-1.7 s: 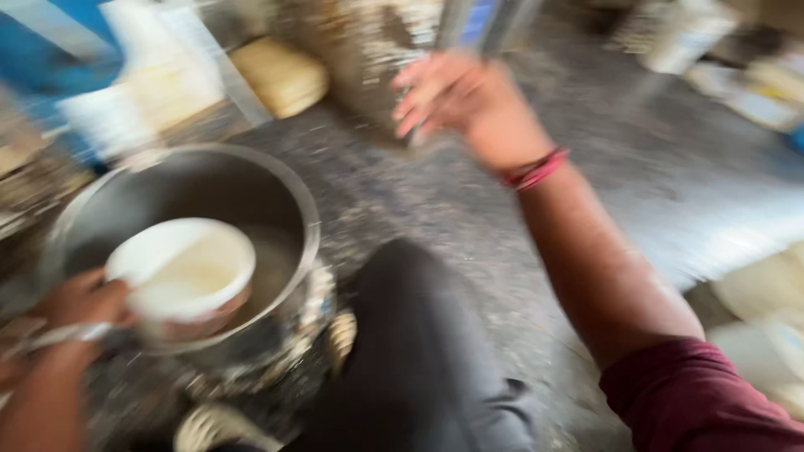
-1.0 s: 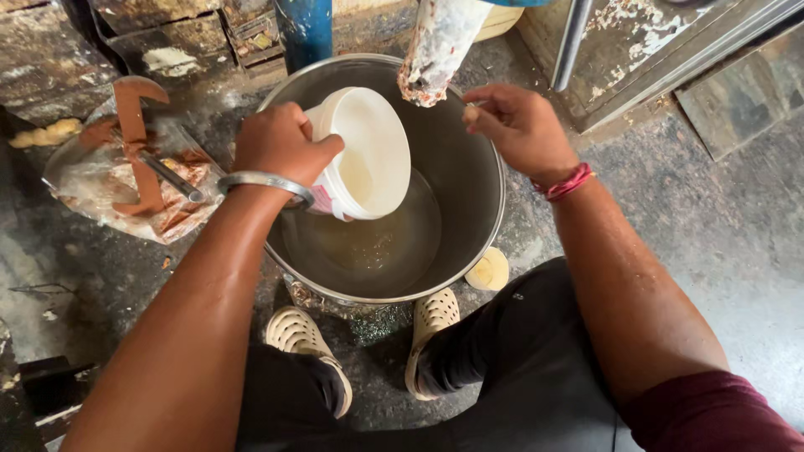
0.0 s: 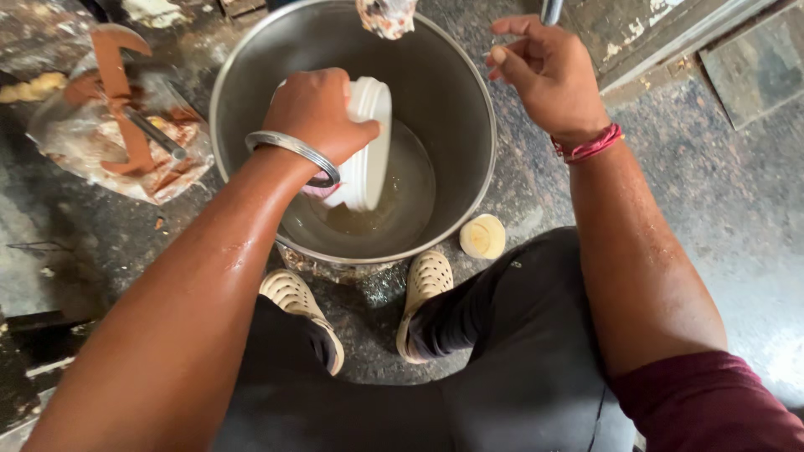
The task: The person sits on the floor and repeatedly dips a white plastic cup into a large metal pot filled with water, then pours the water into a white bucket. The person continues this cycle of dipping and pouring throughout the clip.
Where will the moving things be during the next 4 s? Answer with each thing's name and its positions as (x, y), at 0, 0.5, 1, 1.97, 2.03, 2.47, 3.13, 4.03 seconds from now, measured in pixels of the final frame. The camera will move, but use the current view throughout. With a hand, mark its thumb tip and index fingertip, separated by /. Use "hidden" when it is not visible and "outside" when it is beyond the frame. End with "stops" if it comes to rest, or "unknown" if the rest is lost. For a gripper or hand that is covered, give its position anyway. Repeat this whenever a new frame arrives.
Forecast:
white plastic bucket with red label: (352, 144) (423, 160) (391, 86) (363, 54) (373, 53) (408, 58) (262, 98) (128, 45)
small white plastic cup: (482, 236) (482, 236) (482, 236) (482, 236) (482, 236) (482, 236) (482, 236) (498, 188)
left hand: (374, 127)/(344, 108) (432, 135)/(390, 122) (432, 92)/(398, 75) (374, 114)/(361, 73) (378, 113)/(371, 72) (378, 97)/(384, 74) (122, 57)/(109, 54) outside
right hand: (500, 57)/(498, 34) (513, 42)/(512, 16) (526, 37)/(527, 13) (514, 37)/(512, 32) (515, 40)/(514, 33) (477, 83)/(480, 30) (512, 88)/(511, 53) (499, 185)/(497, 177)

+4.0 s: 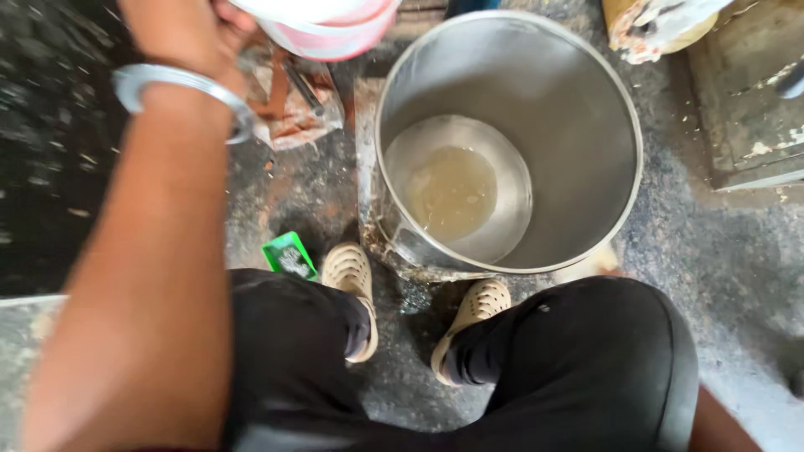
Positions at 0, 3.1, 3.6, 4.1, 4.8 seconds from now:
white plastic bucket with red label: (324, 23) hidden (424, 25) (424, 8) outside
small white plastic cup: (588, 264) (455, 254) (445, 228) (439, 183) (438, 127)
right hand: (593, 261)/(592, 252) (450, 248)/(425, 231) (439, 240)/(412, 208) (441, 200)/(415, 157) (448, 173)/(444, 114)

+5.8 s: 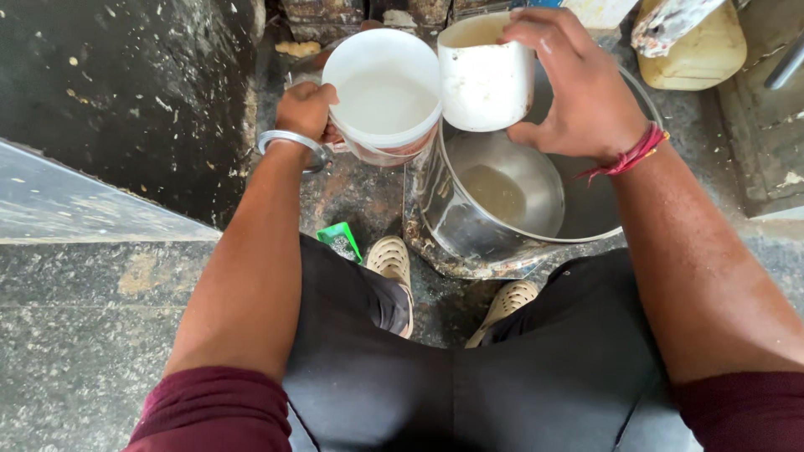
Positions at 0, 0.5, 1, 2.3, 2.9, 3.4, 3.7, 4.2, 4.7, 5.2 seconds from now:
white plastic bucket with red label: (383, 95) (373, 102) (384, 109) (426, 61) (465, 52) (490, 42) (489, 42) (498, 47) (497, 29) (485, 27)
small white plastic cup: (485, 75) (406, 76) (402, 61) (527, 224) (487, 234) (486, 212) (485, 197) (486, 175) (504, 130) (535, 147)
left hand: (336, 92)/(336, 100) (338, 93)/(336, 102) (332, 99)/(336, 102) (363, 4)/(371, 24) outside/(411, 22) outside/(444, 12) outside/(443, 11) (452, 4)/(449, 22) outside/(438, 23) (447, 8)/(434, 41)
right hand: (512, 127)/(513, 36) (434, 124)/(425, 27) (430, 94)/(422, 23) (532, 228)/(506, 205) (495, 241)/(477, 228) (485, 224)/(470, 198) (478, 213)/(471, 178) (483, 197)/(471, 156) (503, 148)/(500, 130) (556, 172)/(556, 148)

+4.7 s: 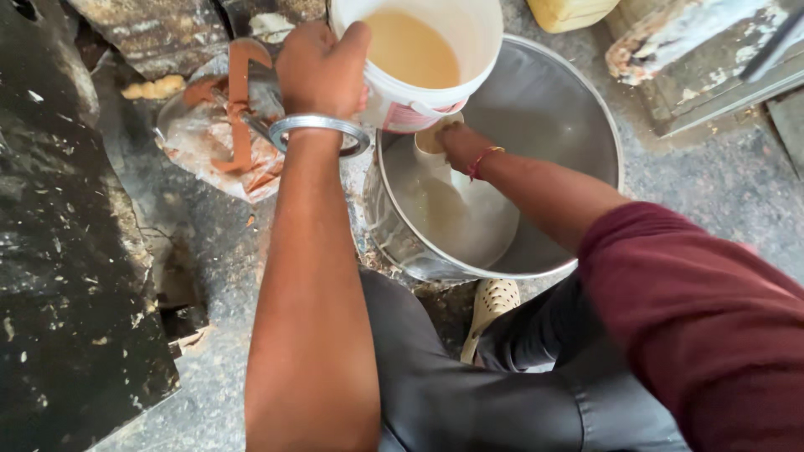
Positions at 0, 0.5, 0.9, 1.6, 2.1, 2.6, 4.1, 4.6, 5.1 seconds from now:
white plastic bucket with red label: (417, 56) (401, 57) (388, 51) (398, 68) (396, 52) (390, 47) (450, 83) stops
small white plastic cup: (436, 138) (505, 190) (498, 114) outside outside (478, 104) (458, 255) (453, 259) (447, 244)
left hand: (356, 23)/(341, 63) (346, 44)/(342, 87) (348, 42)/(340, 81) (344, 29)/(337, 72) (351, 36)/(335, 78) (350, 51)/(340, 85) (367, 38)/(367, 68) (366, 50)/(373, 79) (366, 50)/(374, 81)
right hand: (441, 158)/(431, 139) (536, 213)/(531, 188) (568, 118)/(572, 83) outside outside (558, 67)/(527, 55) (467, 267)/(442, 235) (456, 261)/(433, 245) (454, 256)/(424, 226)

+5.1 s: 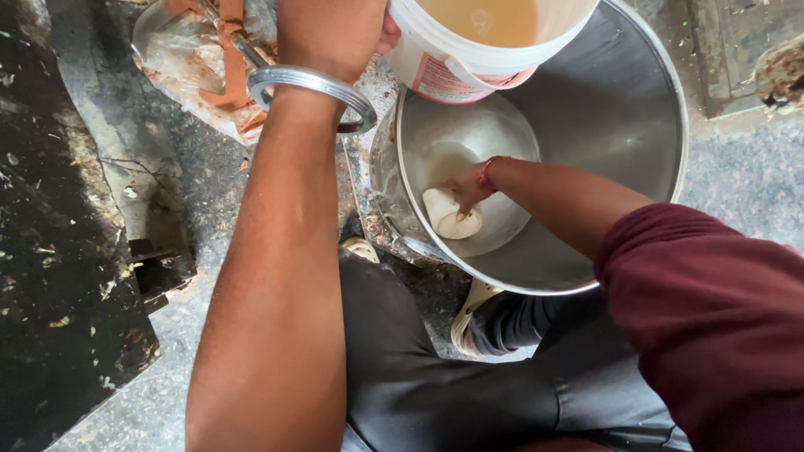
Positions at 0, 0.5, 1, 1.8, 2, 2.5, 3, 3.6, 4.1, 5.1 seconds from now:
white plastic bucket with red label: (487, 40) (490, 34) (494, 18) (502, 25) (502, 23) (502, 28) (509, 29) (511, 10) (516, 14) (512, 19)
small white plastic cup: (451, 213) (450, 198) (450, 188) (449, 183) (449, 183) (450, 184) (450, 183) (450, 182) (460, 195) (459, 206)
left hand: outside/(391, 25) outside/(396, 8) outside outside/(406, 1) outside/(405, 1) outside/(405, 32) outside/(408, 38) outside/(408, 1) outside/(422, 15) outside/(428, 10)
right hand: (457, 229)/(429, 190) (458, 216)/(430, 175) (456, 210)/(429, 172) (455, 207)/(437, 175) (455, 206)/(430, 167) (455, 207)/(427, 165) (456, 208)/(422, 162) (460, 209)/(422, 163) (472, 211)/(437, 179) (465, 224)/(427, 184)

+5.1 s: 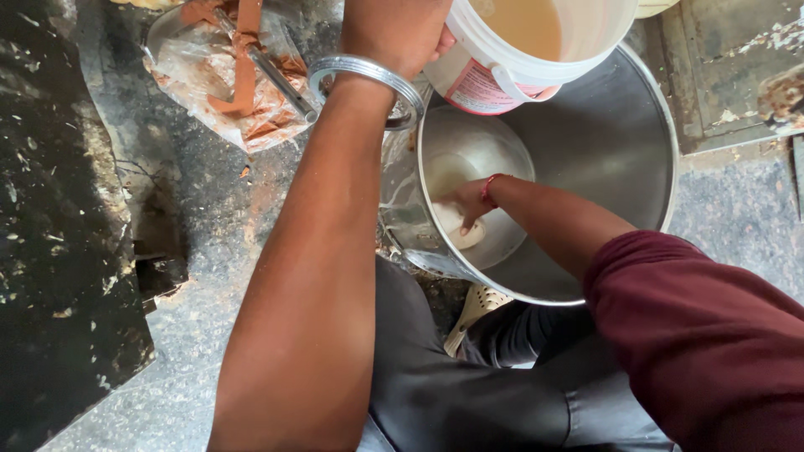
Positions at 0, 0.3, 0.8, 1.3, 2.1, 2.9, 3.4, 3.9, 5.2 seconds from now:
white plastic bucket with red label: (528, 45) (530, 47) (531, 53) (526, 39) (515, 3) (504, 35) (501, 37) (508, 38) (520, 80)
small white plastic cup: (457, 223) (448, 196) (443, 169) (468, 139) (582, 148) outside outside outside (486, 220)
left hand: outside/(451, 33) outside/(444, 43) outside/(451, 34) outside/(439, 8) outside/(429, 6) outside/(427, 5) outside/(424, 27) (451, 0)/(420, 35) (462, 16)/(430, 42)
right hand: (463, 241)/(426, 201) (451, 221)/(426, 181) (452, 199)/(426, 144) (476, 150)/(459, 134) (677, 198)/(689, 163) outside (670, 2)/outside (720, 4)/outside (476, 205)/(480, 208)

